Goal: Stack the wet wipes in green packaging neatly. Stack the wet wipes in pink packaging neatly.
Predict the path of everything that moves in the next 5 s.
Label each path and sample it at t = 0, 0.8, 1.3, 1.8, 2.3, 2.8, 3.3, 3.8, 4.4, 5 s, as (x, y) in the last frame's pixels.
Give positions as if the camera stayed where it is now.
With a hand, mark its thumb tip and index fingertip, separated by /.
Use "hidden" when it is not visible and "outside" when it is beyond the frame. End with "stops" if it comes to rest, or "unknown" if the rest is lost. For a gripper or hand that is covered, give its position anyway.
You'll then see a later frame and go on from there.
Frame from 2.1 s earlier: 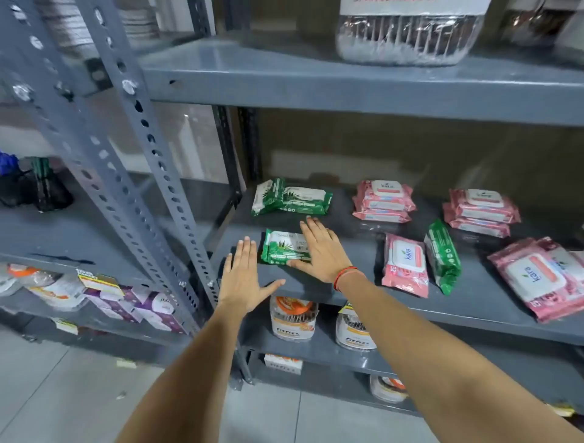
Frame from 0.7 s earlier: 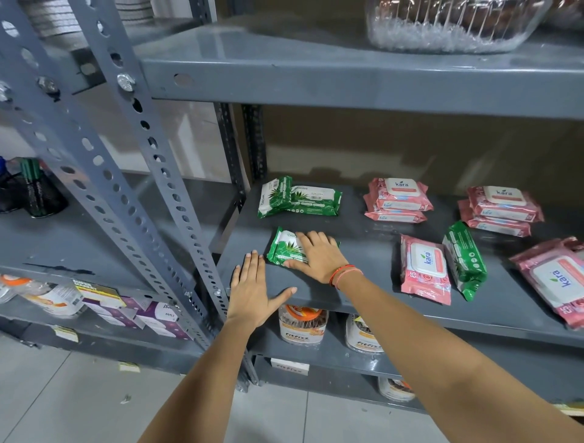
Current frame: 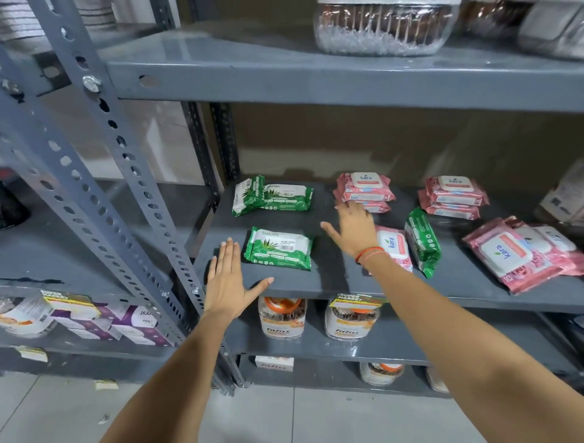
green wet wipes pack: (422, 241) (422, 229) (386, 205) (292, 231) (290, 239) (284, 242) (274, 242) (266, 241) (264, 239) (281, 238)
pink wet wipes pack: (393, 248) (393, 248) (393, 248) (393, 248) (393, 248) (393, 248) (393, 248) (393, 248) (393, 248) (402, 257)
left hand: (271, 277)/(234, 243) (278, 291)/(240, 250) (275, 298)/(239, 257) (274, 293)/(238, 257) (273, 292)/(239, 257) (269, 287)/(239, 257) (270, 287)/(239, 257) (269, 286)/(238, 258) (269, 286)/(236, 258) (340, 297)/(329, 276)
right hand: (324, 220)/(339, 203) (413, 233)/(433, 239) (384, 202)/(391, 204) (292, 219)/(303, 224) (283, 226)/(298, 204) (293, 262)/(273, 223) (296, 268)/(265, 216) (260, 259)/(264, 220) (259, 254)/(271, 218) (390, 231)/(365, 223)

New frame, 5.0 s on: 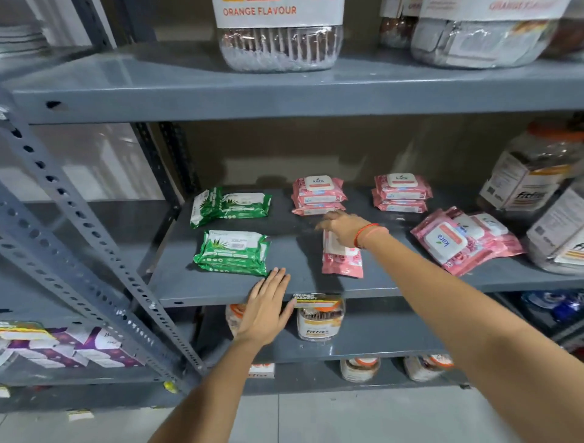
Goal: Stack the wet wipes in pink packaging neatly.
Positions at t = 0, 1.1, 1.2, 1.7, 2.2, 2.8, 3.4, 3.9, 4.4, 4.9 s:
large pink wet wipes pack: (446, 242) (446, 242) (446, 242) (446, 242) (446, 242) (443, 234) (359, 217) (337, 238) (335, 239) (324, 241)
left hand: (294, 298)/(285, 278) (302, 291)/(293, 279) (303, 288)/(293, 277) (305, 287)/(295, 272) (317, 290)/(298, 266) (319, 293)/(297, 269) (318, 296)/(300, 264) (316, 298)/(298, 263) (316, 298)/(298, 268) (308, 290)/(298, 269)
right hand: (339, 230)/(316, 224) (353, 253)/(317, 241) (355, 254)/(319, 242) (333, 271)/(326, 237) (333, 255)/(337, 220) (427, 257)/(450, 222) (349, 225)/(374, 200) (346, 211)/(360, 203) (345, 258)/(322, 229) (319, 244)/(327, 211)

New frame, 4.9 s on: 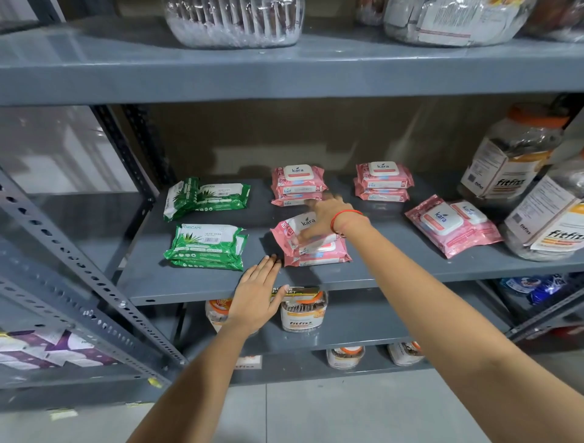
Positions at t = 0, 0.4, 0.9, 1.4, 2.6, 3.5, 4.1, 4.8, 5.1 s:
large pink wet wipes pack: (302, 233) (303, 232) (310, 235) (315, 234) stops
pink wet wipes pack: (444, 224) (444, 224) (444, 224) (444, 224) (423, 235) (414, 238) (425, 244) stops
pink wet wipes pack: (474, 220) (474, 220) (474, 220) (474, 220) (474, 220) (474, 220) (474, 220) (457, 218) (437, 213)
left hand: (286, 283)/(276, 262) (285, 284)/(276, 263) (286, 281)/(275, 260) (358, 265)/(345, 235) (378, 285)/(374, 261) (391, 290)/(376, 261) (393, 293)/(374, 264) (394, 297)/(374, 264) (396, 297)/(376, 261)
right hand: (296, 236)/(305, 202) (300, 247)/(303, 211) (313, 250)/(310, 212) (366, 227)/(376, 199) (402, 240)/(432, 229) (411, 256)/(400, 218) (418, 227)/(426, 205) (447, 219)/(471, 219) (432, 219)/(452, 212)

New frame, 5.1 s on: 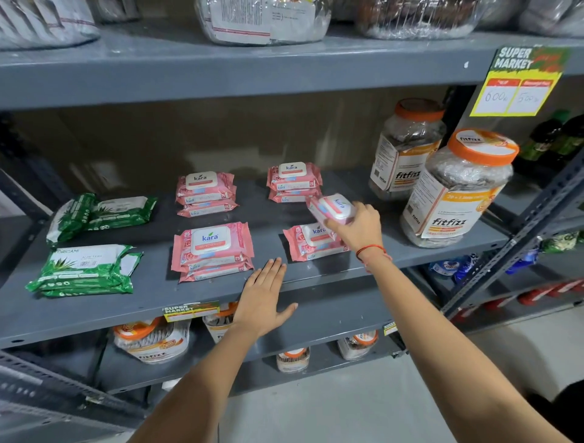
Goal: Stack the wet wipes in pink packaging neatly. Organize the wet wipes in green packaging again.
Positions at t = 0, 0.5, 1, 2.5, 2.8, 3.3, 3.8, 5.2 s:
pink wet wipes pack: (331, 212) (321, 221) (316, 224) (321, 221) (327, 220) stops
left hand: (296, 301)/(281, 266) (297, 302)/(281, 266) (297, 302)/(282, 263) (282, 251)/(279, 218) (214, 271)/(199, 232) (201, 277)/(199, 241) (110, 286)/(83, 249) (65, 290)/(18, 271)
right hand: (326, 219)/(348, 209) (313, 222)/(342, 205) (328, 243)/(315, 207) (294, 254)/(305, 207) (229, 275)/(236, 223) (224, 265)/(224, 230) (133, 284)/(133, 240) (104, 294)/(99, 249)

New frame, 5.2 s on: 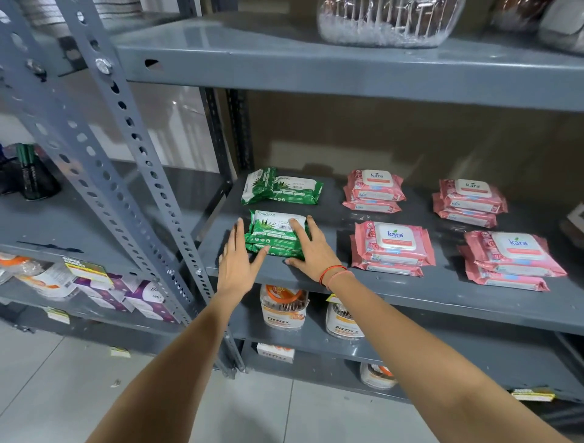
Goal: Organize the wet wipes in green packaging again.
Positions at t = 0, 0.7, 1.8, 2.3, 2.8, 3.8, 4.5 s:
green wet wipes pack: (259, 185) (257, 184) (253, 192) (286, 182) (286, 186) (284, 183) (283, 181)
left hand: (267, 246)/(239, 220) (268, 268)/(246, 249) (269, 268)/(250, 246) (269, 267)/(249, 251) stops
right hand: (287, 258)/(292, 219) (261, 195)/(266, 178) (252, 204)/(250, 170) (280, 193)/(296, 167) (294, 205)/(283, 176) (276, 199)/(285, 168) (276, 197)/(287, 160)

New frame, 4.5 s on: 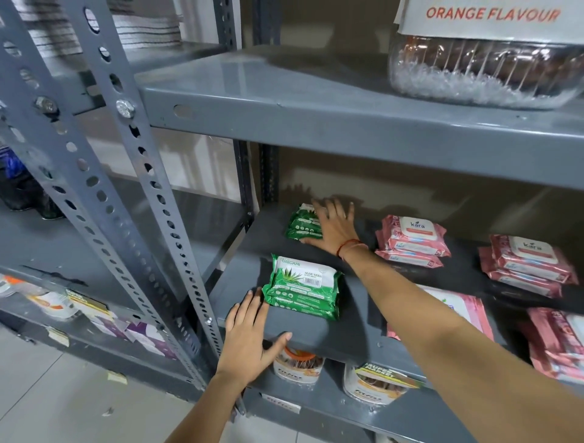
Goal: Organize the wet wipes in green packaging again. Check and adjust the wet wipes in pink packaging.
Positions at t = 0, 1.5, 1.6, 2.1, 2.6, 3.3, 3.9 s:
green wet wipes pack: (309, 220) (322, 222) stops
large pink wet wipes pack: (454, 309) (454, 309) (454, 309) (435, 311) (440, 313) stops
pink wet wipes pack: (561, 332) (561, 332) (561, 332) (561, 332) (561, 332) (555, 323) (558, 320)
left hand: (289, 330)/(266, 305) (333, 378)/(306, 324) (356, 384)/(335, 329) (377, 376)/(359, 336) (416, 402)/(402, 349) outside/(484, 389) (516, 440)/(497, 384)
right hand: (301, 240)/(316, 200) (335, 317)/(354, 274) (362, 322)/(384, 282) (404, 339)/(424, 305) (446, 339)/(465, 303) (547, 371)/(583, 327) (555, 371)/outside

